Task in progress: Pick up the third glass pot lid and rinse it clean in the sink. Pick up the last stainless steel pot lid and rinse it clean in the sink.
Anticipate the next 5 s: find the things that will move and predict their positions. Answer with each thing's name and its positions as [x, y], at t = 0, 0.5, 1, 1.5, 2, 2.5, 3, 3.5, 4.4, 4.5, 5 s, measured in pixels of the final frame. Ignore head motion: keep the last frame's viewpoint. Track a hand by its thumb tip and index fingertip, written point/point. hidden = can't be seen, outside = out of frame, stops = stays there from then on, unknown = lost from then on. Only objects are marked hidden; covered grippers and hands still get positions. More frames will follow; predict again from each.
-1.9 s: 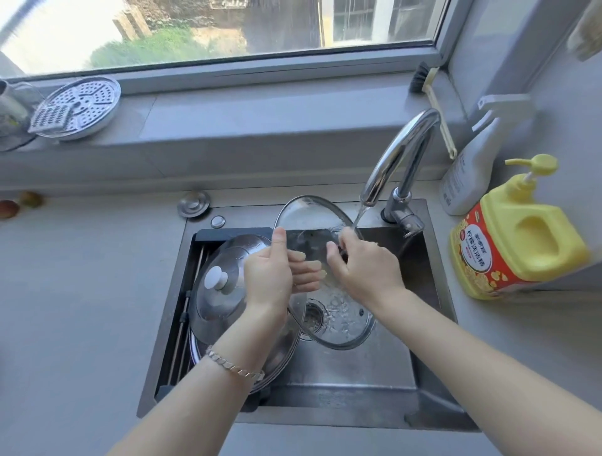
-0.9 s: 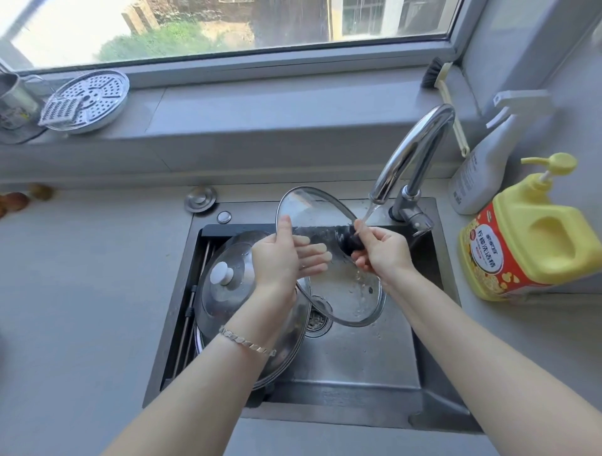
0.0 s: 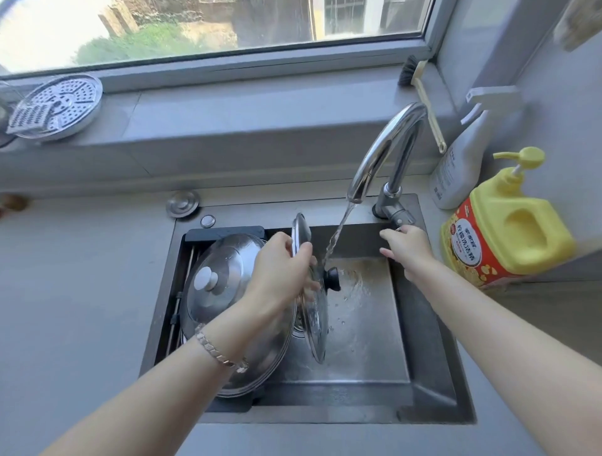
glass pot lid with black knob: [311, 285] [314, 301] [346, 301] [336, 331] [256, 322] [214, 326] [212, 327] stops
stainless steel pot lid with dark knob: hidden hidden hidden hidden outside outside outside outside outside outside [125, 267]
left hand: [307, 244]/[301, 253] [308, 269]/[300, 270] [299, 281]/[307, 308] [240, 340]/[246, 348] [157, 355]/[163, 354] [141, 364]/[149, 359] [146, 355]/[155, 353] [63, 349]/[66, 350] outside outside [77, 274]/[93, 260]
right hand: [382, 235]/[390, 235] [341, 271]/[343, 266] [358, 285]/[360, 292] [333, 310]/[350, 318] [218, 320]/[242, 307] [175, 336]/[189, 313] [180, 338]/[189, 316] [104, 323]/[109, 325] [67, 327]/[70, 331] [89, 320]/[91, 325] [271, 291]/[267, 299]

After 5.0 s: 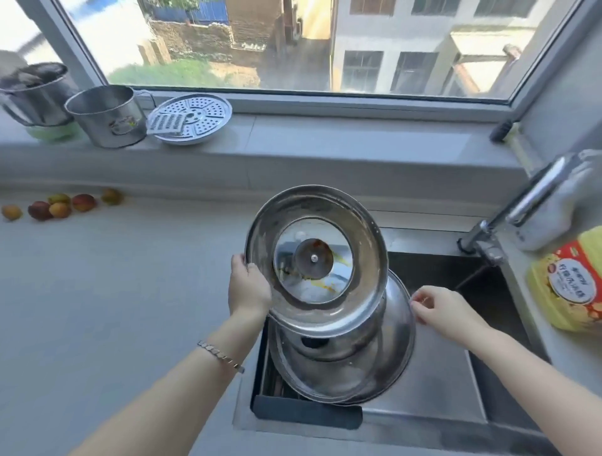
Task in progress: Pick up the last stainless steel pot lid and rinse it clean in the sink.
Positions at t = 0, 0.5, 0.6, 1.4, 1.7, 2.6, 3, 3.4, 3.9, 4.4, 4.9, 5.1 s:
stainless steel pot lid with dark knob: [316, 260] [500, 301] [505, 298] [499, 269] [490, 270] [521, 278] [528, 272] [509, 263] [492, 266] [502, 264] [513, 277] [518, 276]
chrome faucet lever handle: [482, 268] [494, 262] [492, 259] [495, 256] [500, 255] [582, 243] [582, 243] [582, 243] [528, 250] [530, 252] [590, 248] [590, 248]
left hand: [245, 263]/[251, 254] [394, 254]/[407, 283] [398, 249]/[412, 276] [403, 234]/[418, 254] [398, 235]/[404, 250] [420, 242]/[431, 268] [423, 245]/[435, 275] [409, 237]/[420, 269] [401, 237]/[405, 267] [399, 241]/[410, 270] [413, 247]/[426, 275] [415, 246]/[425, 274]
right hand: [413, 303]/[409, 310] [531, 277]/[519, 264] [525, 269]/[511, 247] [497, 264]/[496, 268] [503, 267]/[498, 269] [456, 324]/[437, 274] [482, 320]/[450, 271] [488, 294]/[469, 288] [503, 255]/[491, 267] [507, 263]/[497, 276] [456, 311]/[424, 272] [458, 291]/[440, 250]

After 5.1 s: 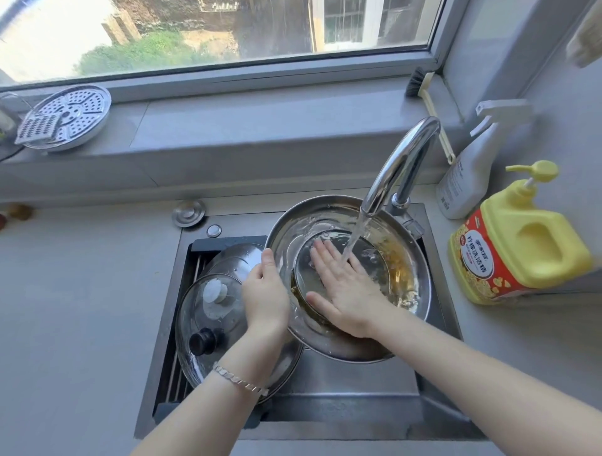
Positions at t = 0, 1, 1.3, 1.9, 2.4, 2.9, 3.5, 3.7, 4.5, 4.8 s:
stainless steel pot lid with dark knob: [347, 277] [357, 297] [357, 293] [350, 305] [339, 277] [361, 310] [334, 258] [328, 260] [395, 348] [387, 320]
left hand: [264, 247]/[281, 276] [281, 251]/[286, 291] [279, 249]/[292, 284] [281, 259]/[279, 302] [287, 248]/[294, 262] [300, 256]/[307, 276] [252, 236]/[266, 249] [251, 234]/[264, 242] [347, 314]/[339, 330] [377, 302]/[361, 331]
right hand: [304, 294]/[308, 244] [307, 264]/[314, 233] [300, 292]/[304, 277] [350, 252]/[355, 251] [347, 312]/[348, 323] [335, 260]/[357, 250] [322, 354]/[299, 325] [368, 356]/[342, 323] [448, 331]/[445, 336] [420, 274]/[409, 279]

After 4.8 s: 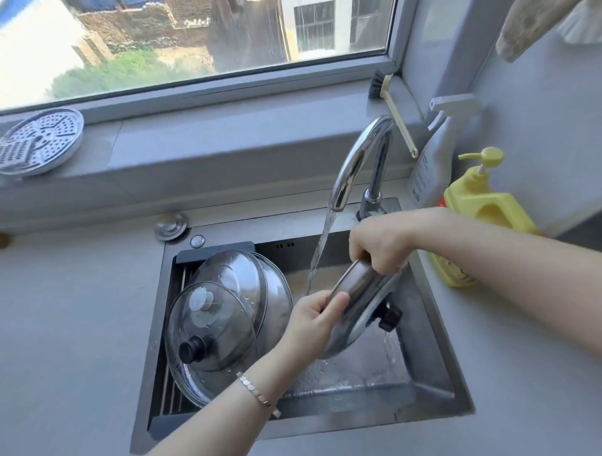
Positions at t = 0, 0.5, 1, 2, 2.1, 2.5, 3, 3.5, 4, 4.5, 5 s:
stainless steel pot lid with dark knob: [362, 306] [327, 293] [333, 295] [295, 271] [289, 269] [281, 264] [311, 289] [330, 305] [315, 307] [292, 287] [291, 284]
left hand: [352, 290]/[338, 319] [295, 243]/[322, 271] [302, 245]/[312, 287] [236, 251]/[253, 259] [228, 250]/[246, 257] [222, 252]/[242, 260] [239, 260]/[260, 266] [256, 255]/[292, 268] [253, 258]/[279, 269] [233, 244]/[256, 258] [221, 243]/[249, 251]
right hand: [389, 260]/[379, 266] [298, 235]/[307, 225] [317, 208]/[316, 222] [291, 267]/[295, 243] [286, 277]/[286, 249] [293, 278]/[305, 256] [347, 263]/[343, 273] [366, 233]/[353, 251] [278, 247]/[284, 225] [312, 242]/[312, 262] [309, 260]/[306, 251]

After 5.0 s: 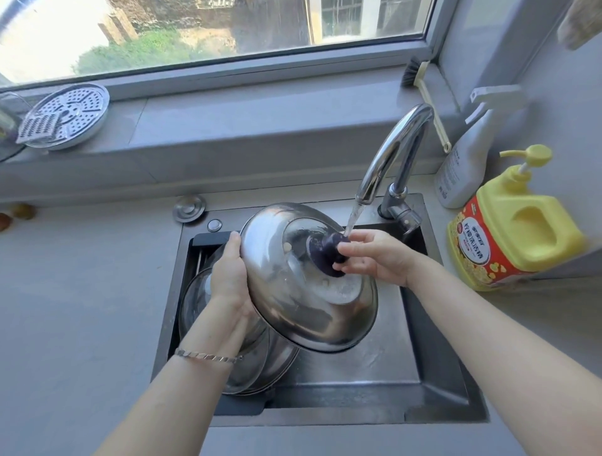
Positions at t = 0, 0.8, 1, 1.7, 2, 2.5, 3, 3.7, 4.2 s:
stainless steel pot lid with dark knob: [309, 276] [342, 278] [359, 274] [302, 294] [310, 301] [376, 311] [342, 346] [247, 316] [208, 289]
left hand: [242, 230]/[269, 240] [335, 211]/[319, 243] [379, 215]/[362, 239] [274, 230]/[272, 249] [295, 231]/[290, 253] [303, 275]/[314, 308] [274, 333]/[275, 328] [172, 337]/[178, 321] [153, 320]/[158, 303]
right hand: [331, 253]/[328, 244] [395, 264]/[402, 286] [400, 269]/[405, 292] [383, 236]/[383, 230] [352, 256]/[355, 255] [394, 283]/[392, 305] [357, 304]/[366, 314] [225, 286]/[245, 276] [197, 270]/[202, 271]

